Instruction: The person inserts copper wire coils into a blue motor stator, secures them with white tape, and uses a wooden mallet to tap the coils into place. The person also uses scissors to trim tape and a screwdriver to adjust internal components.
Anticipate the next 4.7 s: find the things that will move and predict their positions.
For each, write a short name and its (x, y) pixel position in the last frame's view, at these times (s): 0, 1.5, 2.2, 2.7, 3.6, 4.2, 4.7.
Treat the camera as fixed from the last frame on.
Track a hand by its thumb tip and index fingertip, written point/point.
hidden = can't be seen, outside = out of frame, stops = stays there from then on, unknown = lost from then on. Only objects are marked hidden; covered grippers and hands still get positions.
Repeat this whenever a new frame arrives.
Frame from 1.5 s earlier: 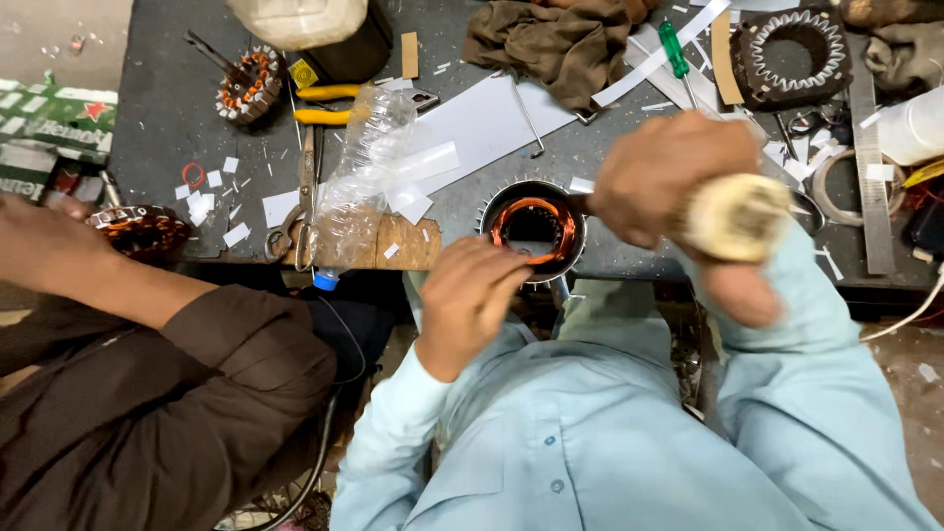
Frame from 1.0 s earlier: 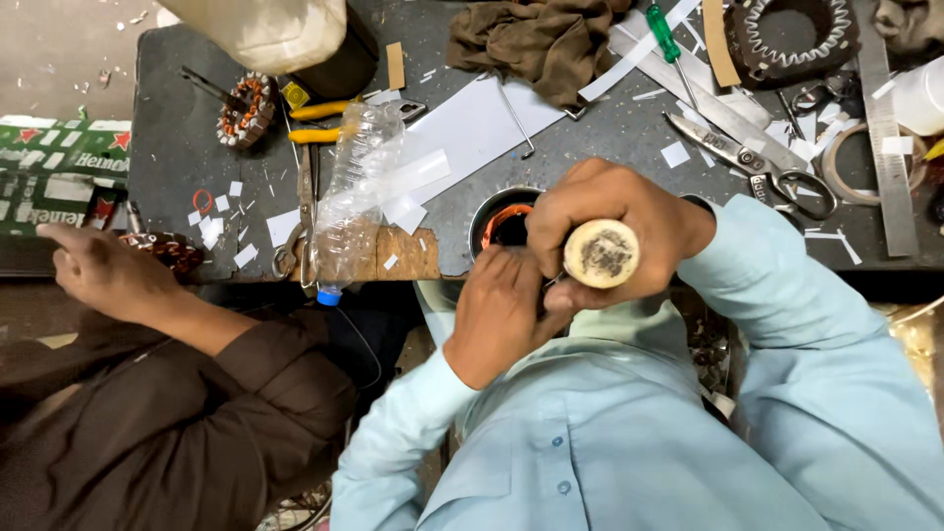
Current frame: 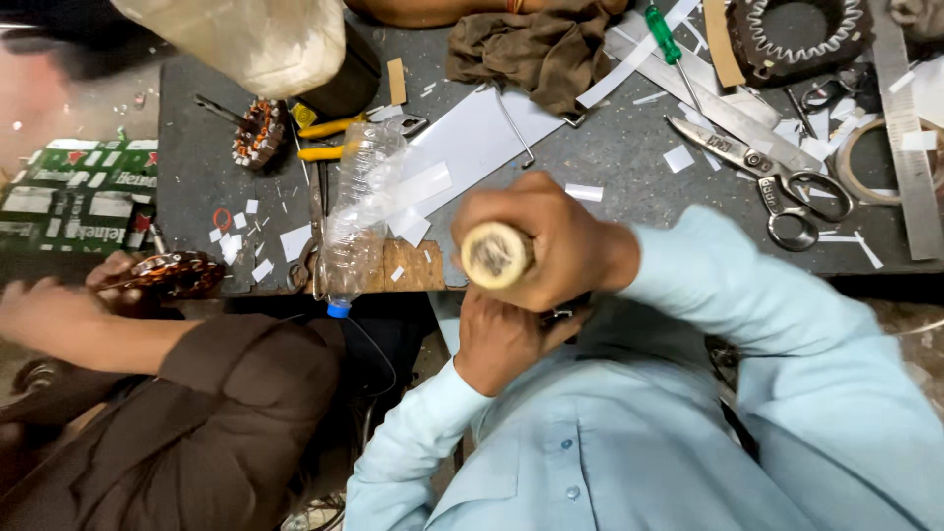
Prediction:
wooden-handled chisel: (501, 260) (556, 267) (529, 243) (551, 213) (596, 182) (692, 239) (545, 270)
blue motor stator with copper coils: (543, 307) (498, 281) (474, 274) (471, 264) (447, 286) (465, 284) (476, 277)
left hand: (590, 314)/(548, 256) (526, 239)/(539, 200) (534, 241)/(537, 203) (524, 264)/(489, 210) (513, 247)/(495, 207) (525, 246)/(533, 233) (517, 244)/(535, 237)
right hand: (476, 279)/(479, 255) (506, 324)/(505, 326) (472, 242)/(487, 223) (526, 262)/(529, 248) (723, 103)/(689, 27) (681, 243)/(686, 266) (510, 291)/(536, 304)

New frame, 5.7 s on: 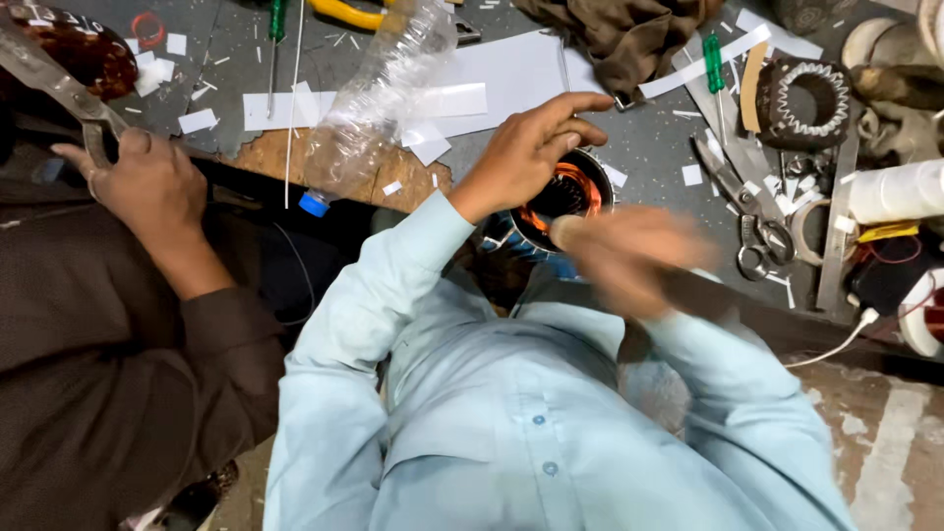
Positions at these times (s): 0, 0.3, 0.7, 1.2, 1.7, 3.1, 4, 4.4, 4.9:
wooden-handled chisel: (656, 274) (603, 251) (822, 218) (630, 118) (757, 118) (654, 200) stops
blue motor stator with copper coils: (561, 199) (561, 194) (568, 209) (588, 222) (592, 218) (604, 172) (587, 218) (597, 216) (594, 209)
left hand: (576, 137)/(604, 101) (574, 132)/(600, 90) (561, 117)/(579, 88) (555, 200)/(571, 179) (558, 181)/(569, 161) (564, 232)/(570, 212) (538, 238)/(558, 233) (588, 221)/(621, 210) (591, 164)/(618, 141)
right hand: (618, 250)/(623, 276) (590, 249)/(610, 264) (734, 200)/(682, 235) (641, 95)/(632, 137) (727, 105)/(715, 148) (625, 222)/(617, 199) (641, 242)/(616, 225) (644, 241)/(644, 231) (602, 293)/(638, 258)

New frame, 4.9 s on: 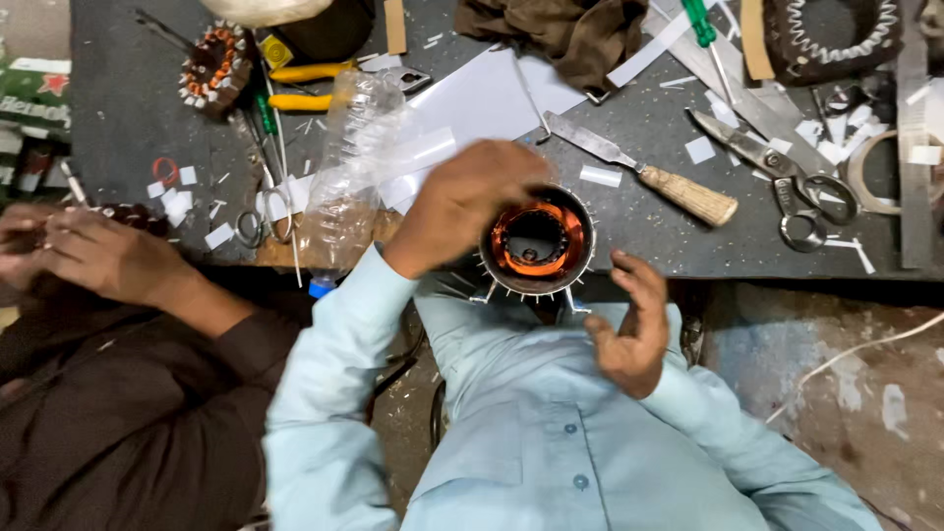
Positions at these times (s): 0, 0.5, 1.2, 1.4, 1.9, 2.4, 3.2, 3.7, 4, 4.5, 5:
blue motor stator with copper coils: (537, 240) (539, 243) (548, 248) (545, 248) (567, 248) (554, 224) (516, 202) (504, 196) stops
large steel scissors: (777, 168) (777, 168) (777, 168) (777, 168) (777, 168) (777, 168) (781, 173) (807, 203) (798, 199) (861, 190) (793, 175)
white insulation sheet: (469, 115) (469, 115) (469, 115) (469, 115) (469, 115) (469, 115) (469, 115) (478, 110) (477, 114) outside (631, 141)
left hand: (517, 200)/(542, 164) (482, 283)/(480, 224) (528, 218)/(542, 200) (524, 228)/(547, 199) (520, 283)/(517, 275) (542, 265)/(584, 249) (576, 292)/(620, 247) (473, 72)/(464, 51) (467, 61)/(464, 40) outside (731, 274)/(714, 263)
right hand: (584, 313)/(613, 268) (635, 216)/(598, 191) (568, 235)/(564, 203) (568, 234)/(562, 203) (577, 286)/(576, 271) (704, 294)/(706, 271) (802, 247)/(818, 216) (818, 272)/(846, 250) (812, 253)/(830, 235) (717, 270)/(737, 218) (777, 222)/(791, 190)

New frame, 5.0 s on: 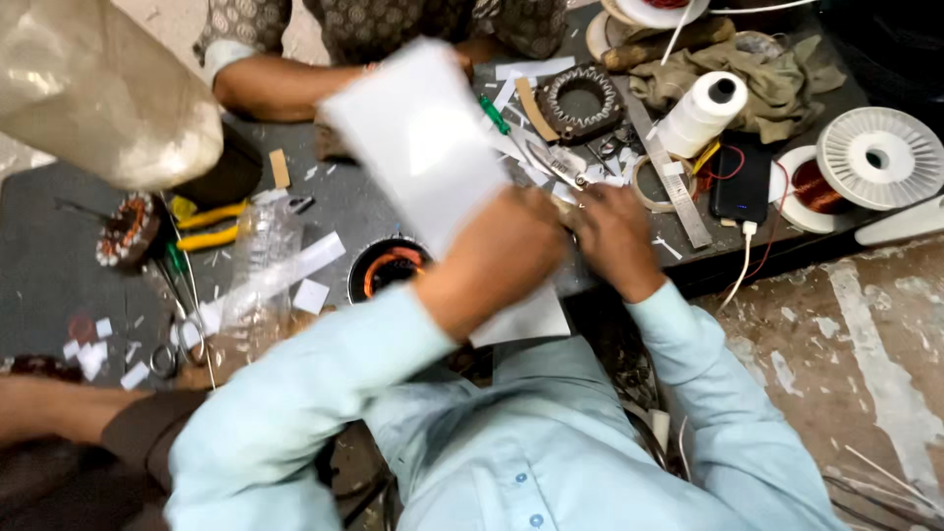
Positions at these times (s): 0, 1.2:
large steel scissors: (568, 180) (598, 179)
white insulation sheet: (440, 180) (465, 233)
left hand: (539, 251)/(528, 249) (471, 324)/(477, 312)
right hand: (578, 216)/(575, 191) (615, 248)/(620, 212)

